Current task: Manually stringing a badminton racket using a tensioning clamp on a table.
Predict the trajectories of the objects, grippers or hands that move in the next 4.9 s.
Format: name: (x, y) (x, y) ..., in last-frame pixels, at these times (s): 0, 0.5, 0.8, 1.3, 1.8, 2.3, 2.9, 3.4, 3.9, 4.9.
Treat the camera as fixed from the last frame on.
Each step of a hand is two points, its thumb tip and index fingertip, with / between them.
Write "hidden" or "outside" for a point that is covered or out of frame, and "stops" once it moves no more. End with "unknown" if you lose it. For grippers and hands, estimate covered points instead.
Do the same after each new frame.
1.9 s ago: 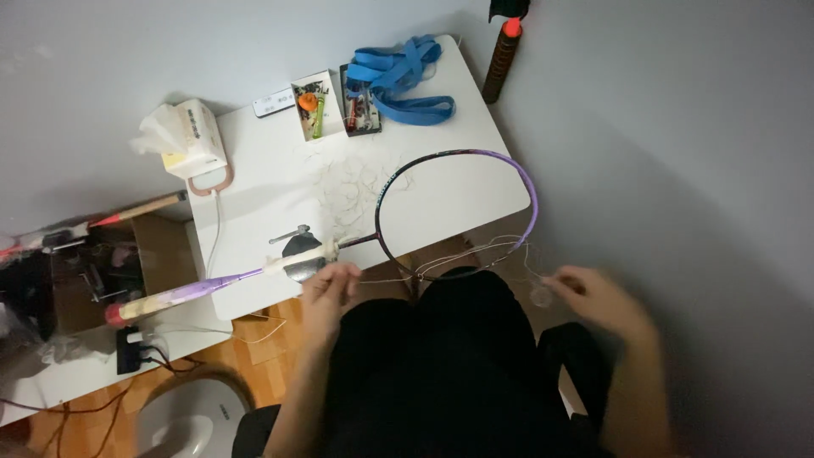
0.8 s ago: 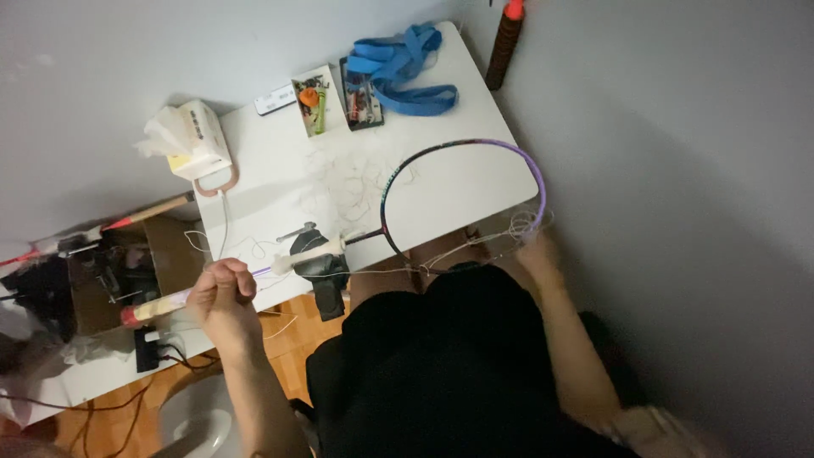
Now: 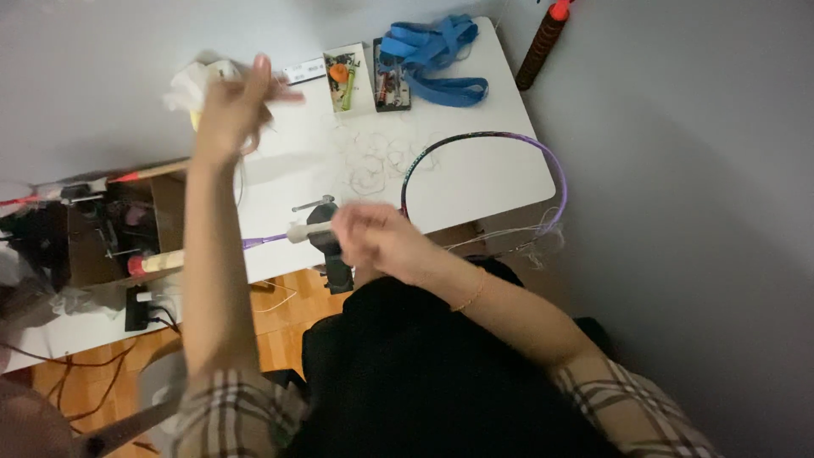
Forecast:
thin white racket string: (477, 239) (425, 260) (349, 253) (498, 236) (478, 236) (487, 241) (344, 253) (370, 264) (423, 270) (362, 74)
left hand: (260, 54)/(288, 86) (380, 254)/(393, 259) (224, 228)/(231, 242) (398, 270)/(418, 262) (258, 203)/(276, 196) (399, 270)/(408, 254) (256, 233)/(270, 234) (142, 211)/(164, 218) (104, 181)/(125, 184) (167, 41)/(172, 45)
right hand: (340, 233)/(339, 253) (350, 173)/(343, 174) (391, 271)/(399, 276) (366, 190)/(344, 201) (370, 258)/(379, 269) (367, 257)/(357, 253) (376, 270)/(376, 253) (406, 277)/(412, 277) (549, 317)/(535, 306) (382, 103)/(395, 108)

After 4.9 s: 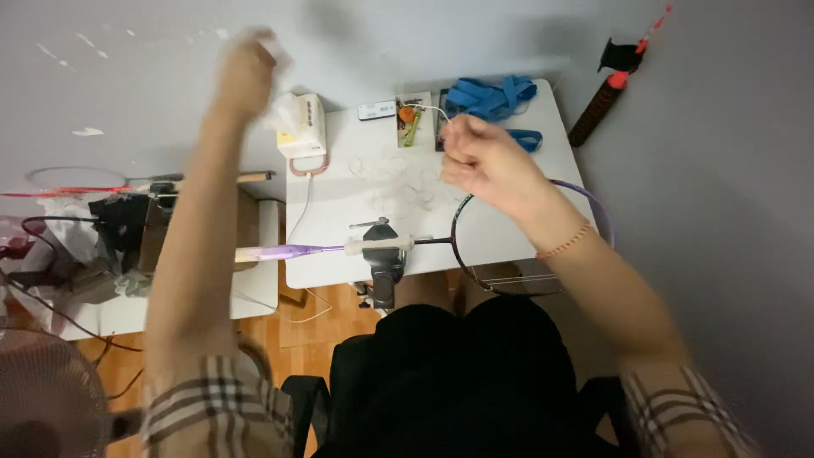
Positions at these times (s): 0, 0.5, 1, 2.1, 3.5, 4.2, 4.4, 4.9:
thin white racket string: (432, 109) (518, 272) (471, 280) stops
left hand: (268, 64)/(271, 68) (348, 177)/(383, 170) (459, 284)/(463, 277) (459, 277)/(456, 273) stops
right hand: (452, 137)/(463, 143) (369, 289)/(366, 288) (378, 307)/(366, 309) (374, 298)/(366, 305) (376, 296)/(373, 305) (379, 296)/(373, 304) (376, 303)/(371, 305) (378, 306)/(372, 304)

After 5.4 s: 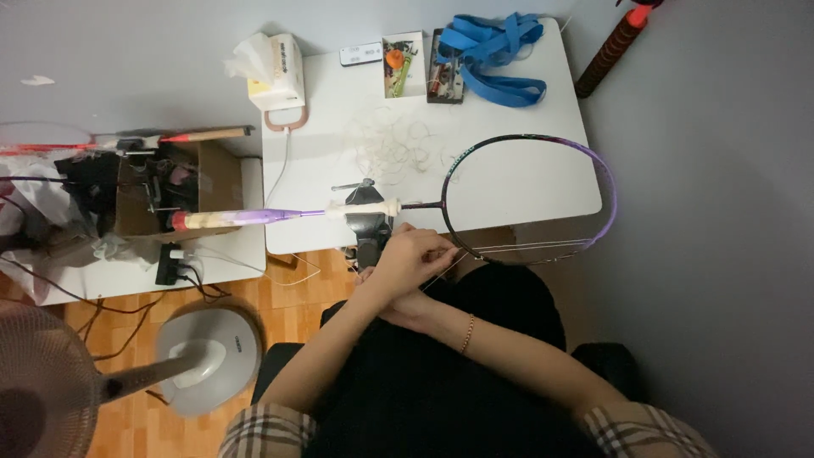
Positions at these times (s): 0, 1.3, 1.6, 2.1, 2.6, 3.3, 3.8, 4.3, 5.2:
thin white racket string: (462, 258) (461, 258) (461, 257) (461, 259) (463, 258) (463, 258) (464, 260) (484, 253) (456, 256)
left hand: (454, 254)/(449, 250) (452, 261)/(445, 257) (451, 256)/(442, 256) (451, 256)/(447, 253) (453, 255)/(448, 254) (456, 257)/(451, 255) (461, 257)/(453, 251) (466, 250)/(464, 243) (586, 207)/(583, 219)

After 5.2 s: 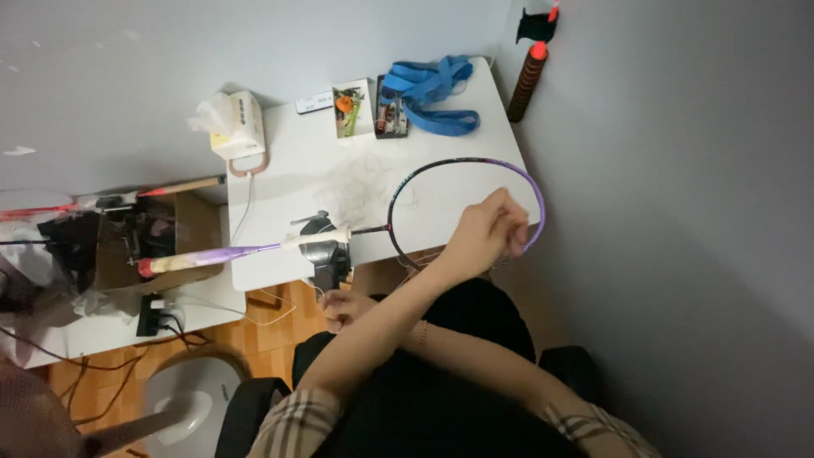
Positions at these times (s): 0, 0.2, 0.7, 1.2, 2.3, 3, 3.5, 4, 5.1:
left hand: (518, 212)/(518, 223) (526, 220)/(530, 217) (521, 232)/(522, 229) (522, 239)/(524, 235) (521, 237)/(517, 234) (520, 241)/(518, 236) (528, 240)/(527, 237) (522, 236)/(527, 234) (523, 237)/(520, 246)

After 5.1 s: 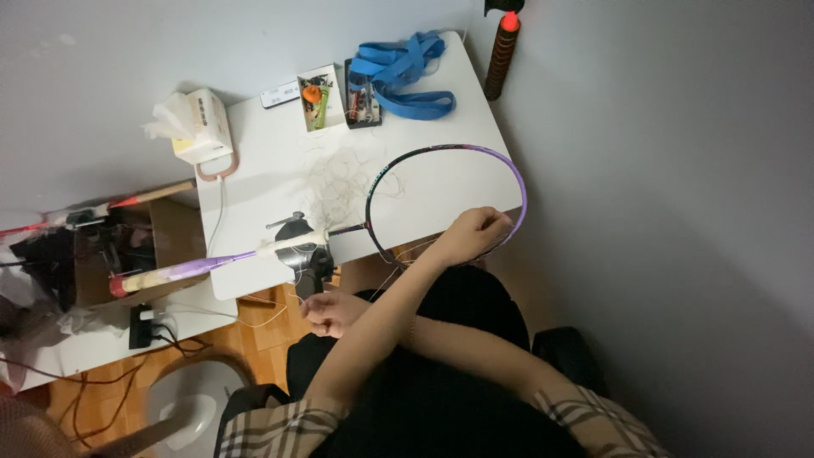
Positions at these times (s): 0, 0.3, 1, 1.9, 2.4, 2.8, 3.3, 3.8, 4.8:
thin white racket string: (393, 271) (394, 271) (393, 273) (394, 270) (426, 258) (437, 248) (435, 256) (475, 284) (474, 275)
left hand: (508, 223)/(506, 232) (502, 222)/(504, 227) (501, 225)/(505, 230) (508, 224)/(508, 223) (515, 247)/(520, 229) (530, 256)/(539, 246) (334, 250)/(331, 270) (423, 268)/(437, 271) (461, 290)/(466, 309)
right hand: (310, 311)/(306, 314) (309, 312)/(304, 317) (308, 316)/(303, 319) (312, 317)/(306, 317) (311, 326)/(311, 334) (356, 284)/(345, 277) (534, 229)/(522, 204) (423, 362)/(398, 380) (400, 332)/(410, 350)

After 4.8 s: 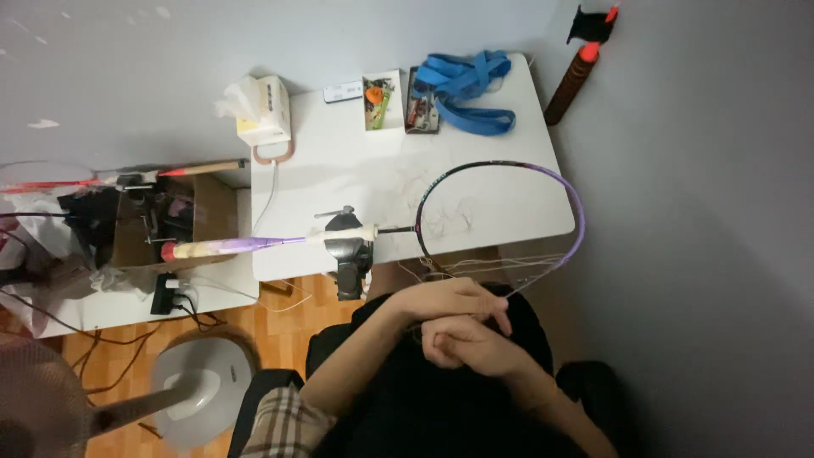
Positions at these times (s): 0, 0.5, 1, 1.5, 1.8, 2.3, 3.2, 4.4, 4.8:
thin white racket string: (515, 290) (438, 277) (503, 304) (443, 272) (466, 282) (523, 272) (476, 265) stops
left hand: (501, 303)/(499, 322) (311, 230)/(324, 215) (491, 329)/(475, 331) (149, 219)/(185, 236) (409, 255)/(430, 258) (502, 289)/(490, 305) outside (127, 41)/(168, 78) (343, 33)/outside
right hand: (433, 333)/(439, 353) (585, 248)/(550, 223) (399, 395)/(380, 401) (579, 244)/(571, 233) (444, 304)/(440, 321) (454, 318)/(446, 328) (607, 264)/(591, 251) (597, 248)/(592, 228) (451, 303)/(455, 314)

